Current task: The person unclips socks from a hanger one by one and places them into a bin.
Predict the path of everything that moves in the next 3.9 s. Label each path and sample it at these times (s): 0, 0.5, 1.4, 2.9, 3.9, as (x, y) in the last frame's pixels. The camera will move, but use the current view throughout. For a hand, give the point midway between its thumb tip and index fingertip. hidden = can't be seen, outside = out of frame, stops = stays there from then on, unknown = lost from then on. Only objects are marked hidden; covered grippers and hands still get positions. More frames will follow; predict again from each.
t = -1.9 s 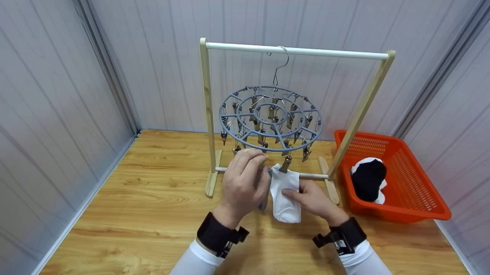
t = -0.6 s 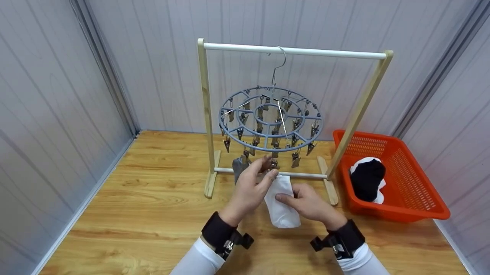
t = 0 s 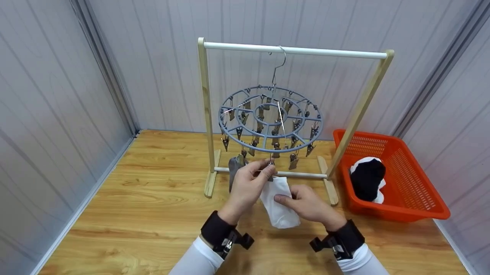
white sock: (279, 202) (278, 203) (279, 204) (299, 191) (314, 184)
left hand: (271, 162) (272, 165) (273, 167) (264, 159) (254, 148)
right hand: (273, 198) (272, 198) (273, 200) (293, 186) (311, 178)

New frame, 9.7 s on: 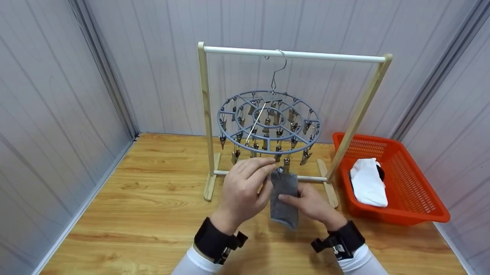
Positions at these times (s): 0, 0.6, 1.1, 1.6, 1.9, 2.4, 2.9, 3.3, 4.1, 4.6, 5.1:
gray sock: (284, 199) (283, 205) (279, 205) (278, 205) (277, 206) (277, 206) (277, 206) (278, 206) (293, 207) (303, 199) (308, 196)
left hand: (271, 169) (278, 170) (274, 164) (271, 164) (272, 164) (272, 165) (271, 166) (271, 167) (269, 166) (270, 164) (260, 157)
right hand: (276, 195) (271, 198) (271, 202) (271, 203) (270, 203) (270, 203) (269, 203) (272, 206) (287, 203) (298, 194) (304, 189)

